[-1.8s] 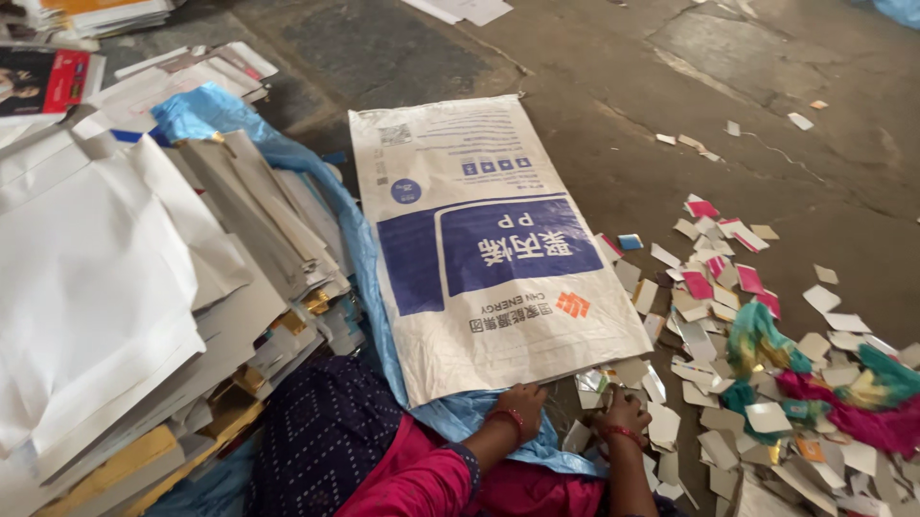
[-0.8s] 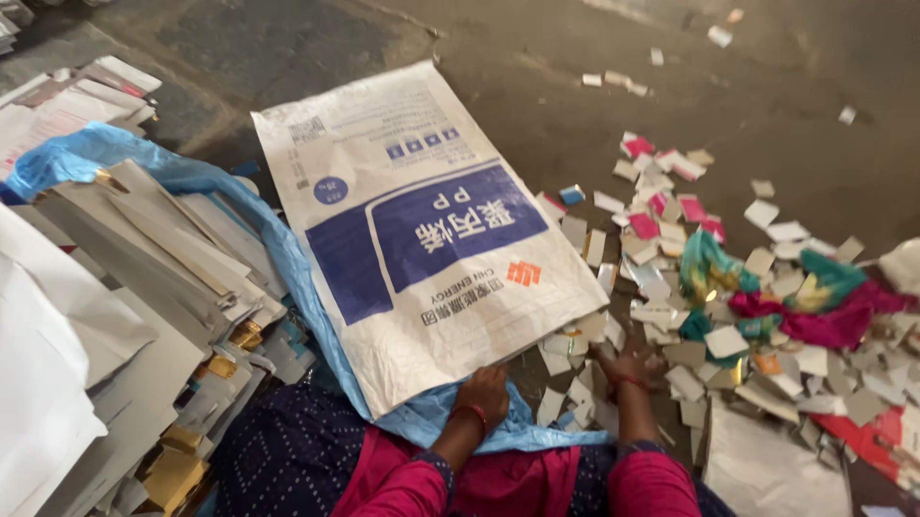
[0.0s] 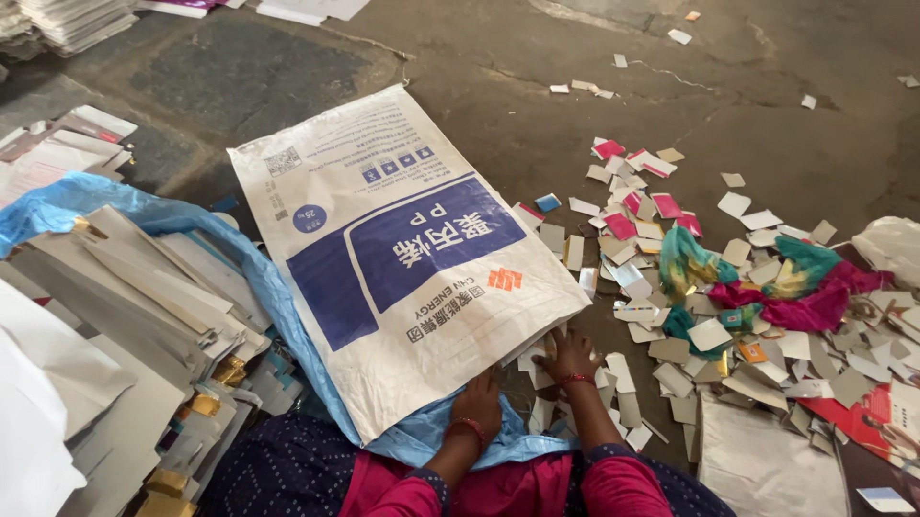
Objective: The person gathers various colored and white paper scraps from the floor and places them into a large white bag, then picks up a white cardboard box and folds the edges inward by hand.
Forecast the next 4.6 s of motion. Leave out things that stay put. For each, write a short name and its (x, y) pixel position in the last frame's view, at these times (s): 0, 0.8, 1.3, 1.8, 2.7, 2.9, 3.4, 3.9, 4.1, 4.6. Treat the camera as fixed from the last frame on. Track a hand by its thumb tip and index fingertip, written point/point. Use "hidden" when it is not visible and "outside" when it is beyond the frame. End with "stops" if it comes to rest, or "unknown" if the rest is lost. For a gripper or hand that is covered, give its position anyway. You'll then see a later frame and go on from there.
large white woven sack with blue print: (402, 251) (402, 251) (402, 251) (402, 251) (402, 251) (401, 258) (399, 263) (435, 267) (441, 289) (441, 289)
handful of grey and white paper scraps: (553, 359) (541, 344) (562, 343) (558, 340) (612, 325) (624, 332) (530, 358) hidden hidden hidden
handful of white paper scraps: hidden hidden hidden hidden (603, 423) (603, 423) (603, 423) (603, 423) (603, 423) (619, 371)
left hand: (496, 403)/(497, 362) (552, 384)/(528, 345) (582, 371)/(529, 317) (575, 364)/(554, 327) (507, 375)/(503, 343) (469, 363)/(472, 339) (442, 289)/(439, 290) (486, 332)/(488, 323) (563, 398)/(568, 382) (582, 451)/(575, 415)
right hand: (532, 361)/(551, 327) (545, 356)/(556, 325) (575, 352)/(589, 322) (584, 323)/(569, 328) (614, 322)/(621, 314) (614, 326)/(610, 324) (541, 355)/(538, 352) (613, 365)/(617, 348) (654, 413)/(703, 393) (633, 397)/(673, 375)

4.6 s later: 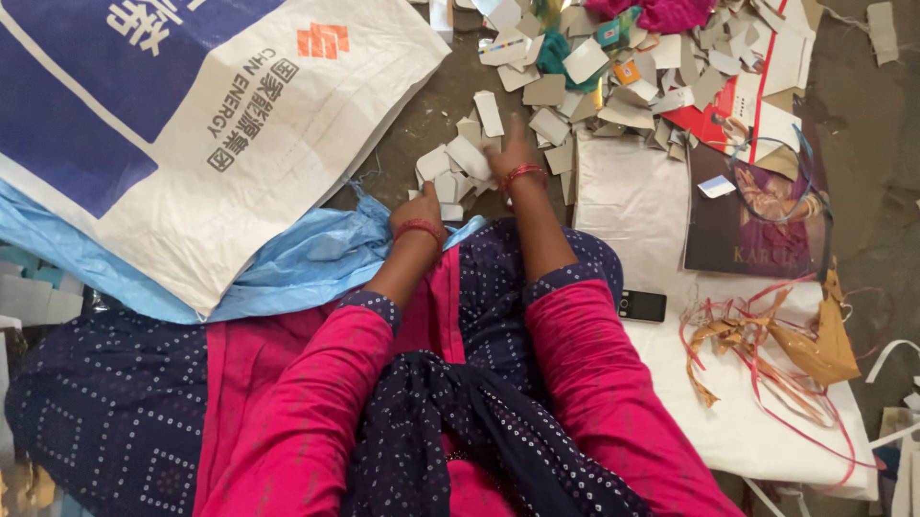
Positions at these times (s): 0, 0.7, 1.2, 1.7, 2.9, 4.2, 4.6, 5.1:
large white woven sack with blue print: (144, 72) (144, 72) (144, 72) (144, 72) (29, 49) outside stops
handful of white paper scraps: (457, 165) (409, 193) (414, 200) (414, 142) (207, 173) hidden hidden hidden
left hand: (438, 225)/(424, 191) (425, 207)/(401, 170) (417, 212)/(405, 169) (415, 187)/(373, 150) (231, 159)/(243, 147) (416, 233)/(397, 240) (424, 221)/(414, 215) (410, 209)/(405, 203)
right hand: (478, 152)/(516, 114) (444, 223)/(430, 146) (433, 212)/(429, 152) (436, 162)/(438, 115) (291, 152)/(287, 108) (466, 200)/(469, 196) (452, 194)/(484, 141) (472, 180)/(496, 143)

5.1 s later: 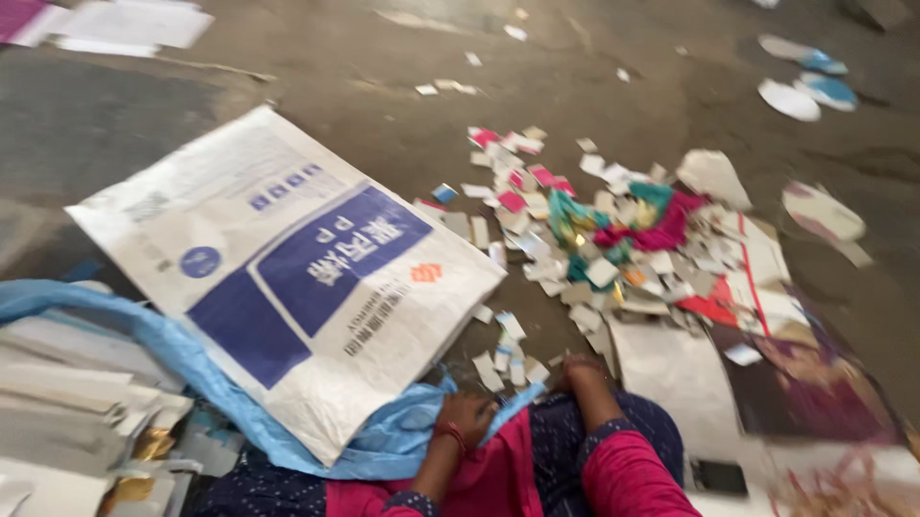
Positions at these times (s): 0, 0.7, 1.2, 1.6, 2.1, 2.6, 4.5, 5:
large white woven sack with blue print: (295, 266) (295, 266) (295, 266) (295, 266) (295, 266) (295, 266) (301, 266) (295, 288)
handful of white and blue paper scraps: (505, 359) (510, 351) (516, 341) (532, 324) (506, 334) (509, 330) (422, 303) hidden
left hand: (496, 407)/(491, 403) (513, 416)/(508, 412) (512, 418)/(506, 424) (516, 422)/(512, 424) (525, 433)/(525, 420) (527, 433)/(524, 420) (336, 296)/(335, 293) (397, 347)/(396, 329)
right hand: (548, 381)/(564, 348) (514, 340)/(530, 320) (531, 411)/(490, 395) (503, 353)/(493, 323) (545, 394)/(512, 383) (540, 385)/(525, 377) (412, 335)/(416, 315) (507, 392)/(520, 348)

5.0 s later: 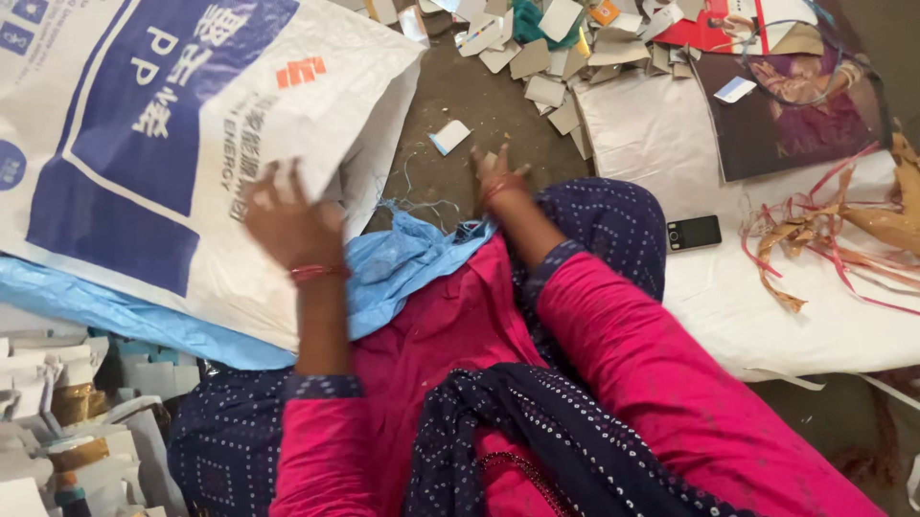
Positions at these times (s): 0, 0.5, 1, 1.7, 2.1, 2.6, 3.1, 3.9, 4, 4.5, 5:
large white woven sack with blue print: (151, 136) (200, 122) stops
white paper scrap with blue edge: (448, 136) (448, 136) (442, 132) (430, 150) (435, 156) (446, 150) hidden hidden hidden hidden hidden
purple printed paper bag with blue handles: (793, 101) (793, 101) (793, 101) (793, 101) (793, 101) (793, 101) (793, 101) (793, 101) (793, 101) (793, 101) (833, 116)
left hand: (319, 195)/(308, 172) (463, 249)/(457, 232) (457, 252)/(454, 234) (455, 249)/(453, 232) (455, 249)/(454, 232) (453, 251)/(452, 233) (457, 260)/(450, 247) (447, 258)/(446, 241) (446, 256)/(446, 239) stops
right hand: (467, 203)/(475, 150) (480, 177)/(478, 160) (443, 168)/(436, 131) (443, 173)/(424, 143) (448, 177)/(433, 145) (449, 147)/(450, 136) (375, 180)/(359, 165) (681, 70)/(696, 50) (674, 72)/(689, 47) (683, 48)/(685, 46) (754, 96)/(749, 87)

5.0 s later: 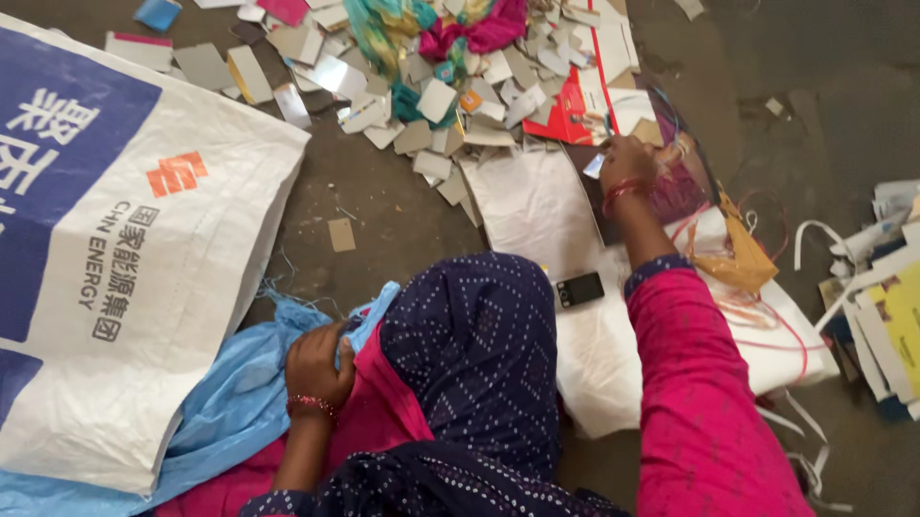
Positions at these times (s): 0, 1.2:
purple printed paper bag with blue handles: (673, 169) (656, 161)
right hand: (611, 155)/(605, 148) (606, 137)/(623, 132)

